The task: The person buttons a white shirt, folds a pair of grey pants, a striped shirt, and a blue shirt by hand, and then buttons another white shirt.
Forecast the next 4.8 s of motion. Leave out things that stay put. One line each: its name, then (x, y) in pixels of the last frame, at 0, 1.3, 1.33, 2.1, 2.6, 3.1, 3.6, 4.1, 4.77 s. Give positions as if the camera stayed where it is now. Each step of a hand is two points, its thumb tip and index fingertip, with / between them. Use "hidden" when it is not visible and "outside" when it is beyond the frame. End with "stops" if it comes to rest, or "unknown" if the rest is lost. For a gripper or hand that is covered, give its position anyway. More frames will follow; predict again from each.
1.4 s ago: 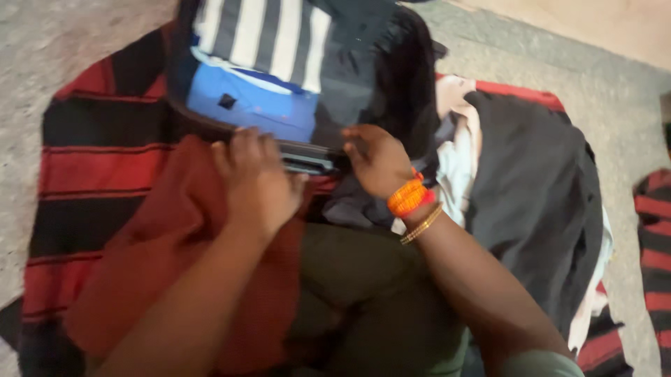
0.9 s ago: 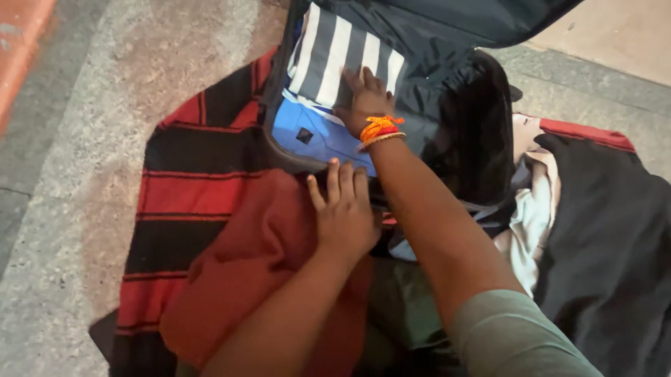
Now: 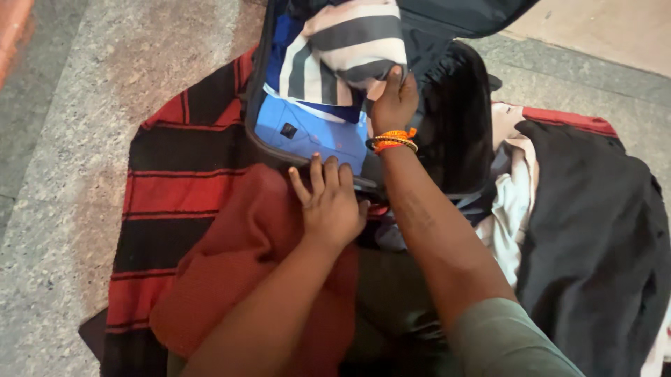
grey and white striped shirt: (346, 52) (321, 297) (320, 299) (312, 286) (382, 336) (408, 371) (363, 325) (399, 340) (429, 340)
left hand: (364, 205)/(345, 169) (251, 226)/(206, 200) (251, 229)/(207, 202) (255, 239)/(220, 187) (215, 251)/(170, 190) (261, 278)/(233, 221) (309, 327)/(310, 306) (266, 311)/(267, 284) (249, 269)/(250, 247)
right hand: (397, 70)/(387, 72) (388, 269)/(394, 246) (384, 267)/(392, 246) (355, 310)/(343, 280) (528, 338)/(520, 296) (496, 359)/(479, 319) (454, 324)/(451, 305) (551, 307)/(539, 291) (578, 354)/(582, 342)

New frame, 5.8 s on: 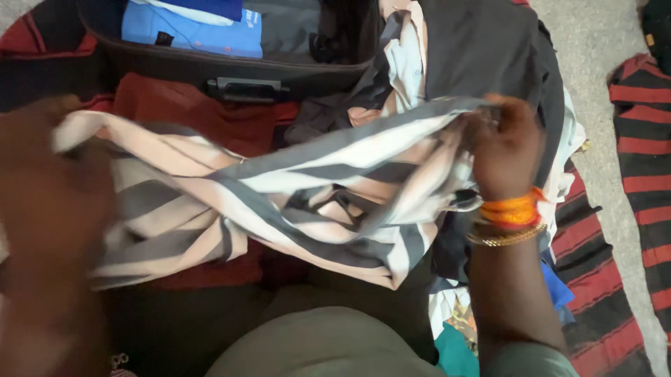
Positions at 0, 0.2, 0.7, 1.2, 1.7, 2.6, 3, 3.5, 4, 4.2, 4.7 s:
grey and white striped shirt: (278, 199) (263, 194) (257, 199) (324, 169) (308, 180) (303, 203) (268, 238) (312, 245) (351, 226) (402, 244) (516, 148)
left hand: (111, 157)/(70, 128) (250, 223)/(251, 178) (250, 255)/(251, 233) (130, 189)/(123, 152) (100, 236)/(65, 184) (109, 301)/(122, 282) (102, 323)/(114, 301) (122, 324)/(133, 286) (178, 268)/(179, 218) (301, 272)/(307, 263) (491, 165)/(483, 187)
right hand: (474, 116)/(487, 105) (391, 167)/(396, 128) (422, 175)/(423, 164) (579, 175)/(547, 165) (617, 168)/(581, 145) (524, 210)/(536, 188) (438, 226)/(450, 194) (536, 192)/(538, 178) (636, 223)/(628, 221) (540, 214)/(531, 213) (644, 74)/(638, 75)

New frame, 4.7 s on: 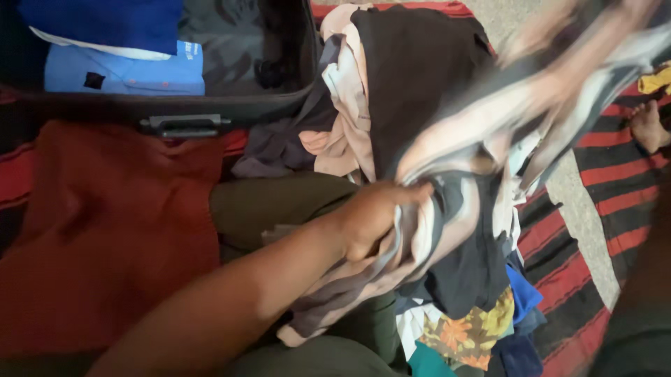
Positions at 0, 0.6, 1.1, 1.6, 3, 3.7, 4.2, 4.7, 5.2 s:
grey and white striped shirt: (472, 152) (384, 140) (455, 162) (439, 165) (443, 138) stops
dark blue shirt: (105, 23) (105, 23) (105, 23) (105, 23) outside (100, 74) (185, 260) (200, 246) (191, 234)
left hand: (426, 188)/(423, 211) (381, 203)/(391, 204) (430, 235)/(437, 242) (451, 341)/(431, 333) (182, 131)/(169, 125) (173, 132)/(203, 119) (188, 210)/(218, 216) (203, 232)/(221, 223) (172, 226)/(181, 214)
right hand: (565, 78)/(561, 79) (420, 212)/(396, 209) (577, 238)/(557, 215) (528, 248)/(543, 243) (135, 45)/(129, 15) (223, 125)/(230, 117) (205, 239)/(225, 204) (223, 224)/(230, 199) (245, 200)/(251, 181)

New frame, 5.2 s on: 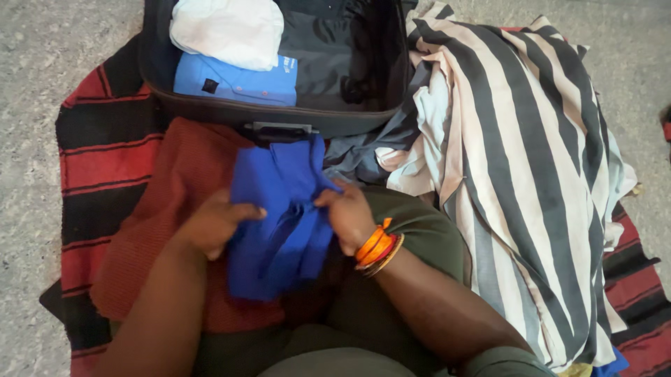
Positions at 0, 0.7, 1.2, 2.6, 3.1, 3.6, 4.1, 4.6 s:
dark blue shirt: (281, 218) (276, 203) (287, 195) (294, 187) (305, 190) (351, 221) (301, 241) (297, 235)
left hand: (259, 210)/(266, 201) (298, 232)/(274, 189) (279, 206)/(280, 179) (179, 158)/(180, 144) (87, 165)/(101, 151) (207, 187)/(192, 170) outside/(24, 185) (48, 245)/(50, 216)
right hand: (321, 198)/(327, 182) (342, 209)/(335, 190) (352, 171)/(354, 184) (423, 146)/(398, 136) (493, 157)/(476, 142) (540, 203)/(520, 195) (569, 228)/(570, 229) (405, 289)/(409, 266)

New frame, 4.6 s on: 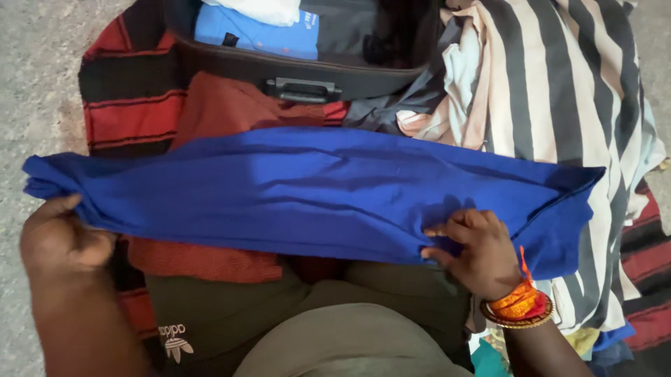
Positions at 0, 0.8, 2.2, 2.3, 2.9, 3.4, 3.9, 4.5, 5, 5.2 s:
dark blue shirt: (320, 196) (308, 223) (321, 196) (319, 204) (489, 179) (512, 156) (544, 143) stops
white shirt: (257, 9) (257, 9) (257, 9) (257, 9) (257, 9) (257, 9) (257, 9) outside outside outside
left hand: (72, 198)/(72, 170) (5, 219)/(37, 195) (186, 142)/(166, 137) (179, 130)/(159, 129) unknown
right hand: (426, 253)/(432, 231) (517, 237)/(519, 248) (486, 242)/(485, 235) (495, 246)/(488, 237) outside (609, 246)/(604, 235) (441, 176)/(466, 132) (293, 47)/(288, 2) (294, 20)/outside (298, 9)/outside

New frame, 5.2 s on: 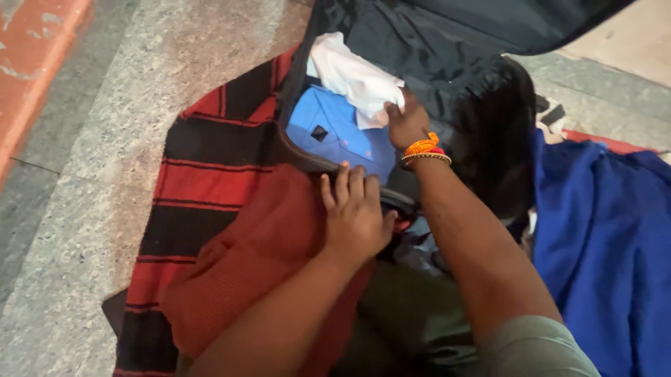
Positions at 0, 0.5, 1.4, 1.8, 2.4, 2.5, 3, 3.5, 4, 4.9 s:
white shirt: (356, 79) (454, 178) (366, 322) (395, 320) (414, 334) (414, 340) (396, 361) (406, 359) (382, 359) (394, 362)
left hand: (392, 214)/(375, 176) (336, 173)/(348, 164) (351, 276)/(361, 278) (348, 271)/(314, 240) (376, 361)/(405, 326) (354, 344)/(375, 307) (276, 362)/(256, 309) (302, 331)/(321, 292) (161, 275)/(161, 254) (236, 339)/(227, 289)
right hand: (388, 103)/(398, 87) (514, 246)/(479, 217) (413, 332)/(414, 296) (479, 319)/(471, 294) (451, 334)/(464, 298) (460, 337)/(476, 302) (502, 368)/(523, 334) (519, 376)/(534, 344) outside outside

